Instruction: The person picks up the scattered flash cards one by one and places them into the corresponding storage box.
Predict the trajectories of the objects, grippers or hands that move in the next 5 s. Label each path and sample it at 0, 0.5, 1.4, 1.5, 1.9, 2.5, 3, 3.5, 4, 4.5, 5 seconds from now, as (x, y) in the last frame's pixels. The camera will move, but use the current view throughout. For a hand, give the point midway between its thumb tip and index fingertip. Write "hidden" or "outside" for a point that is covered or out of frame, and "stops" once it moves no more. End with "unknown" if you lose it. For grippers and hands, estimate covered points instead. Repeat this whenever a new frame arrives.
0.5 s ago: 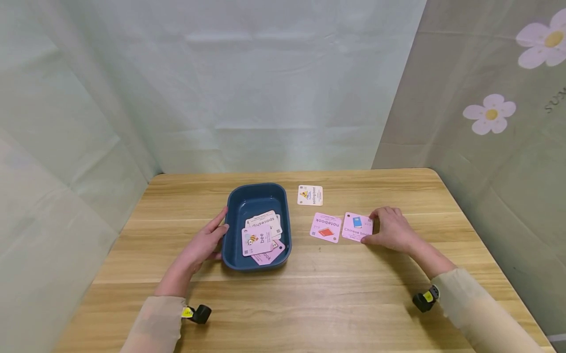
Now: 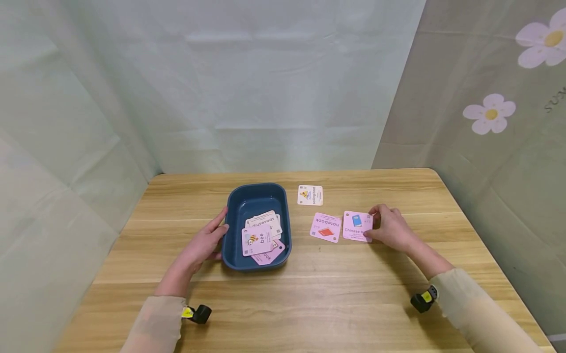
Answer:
pink flash card with blue book picture: (358, 227) (359, 224) (363, 222) (364, 221) (366, 217) (367, 211) (366, 208) (363, 206) (359, 202) (351, 198) (339, 194)
right hand: (359, 224) (359, 223) (367, 218) (368, 217) (371, 214) (372, 209) (371, 207) (368, 205) (364, 201) (356, 196) (343, 193)

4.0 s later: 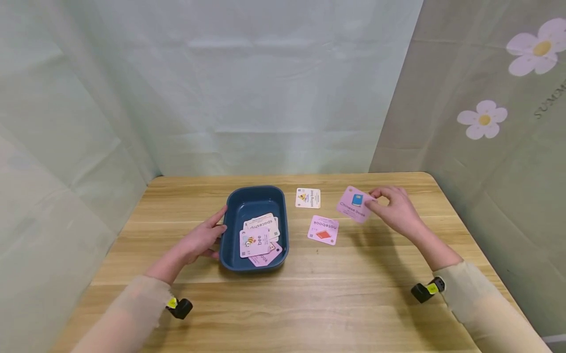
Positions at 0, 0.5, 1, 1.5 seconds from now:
pink flash card with blue book picture: (356, 204) (347, 200) (336, 196) (327, 195)
right hand: (361, 203) (353, 198) (340, 195) (332, 194)

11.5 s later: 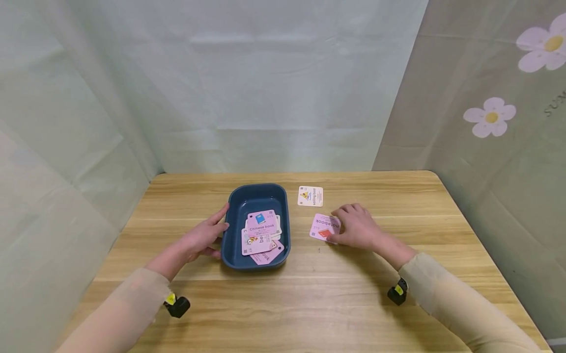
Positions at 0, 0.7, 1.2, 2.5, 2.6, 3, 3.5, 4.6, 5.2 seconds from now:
right hand: (321, 227) (322, 230) (322, 230) (323, 227) (323, 227) (323, 224) (324, 220) (327, 218) (330, 216)

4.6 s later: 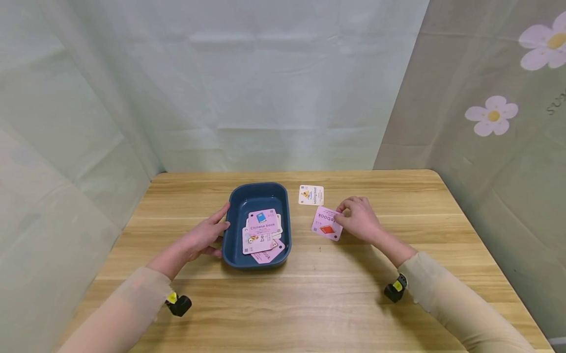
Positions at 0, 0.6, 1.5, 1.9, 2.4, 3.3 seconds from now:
pink flash card with red notebook picture: (328, 224) (329, 221) (331, 214) (331, 210) (327, 206) (317, 199)
right hand: (328, 217) (330, 215) (333, 208) (332, 204) (329, 200) (320, 194)

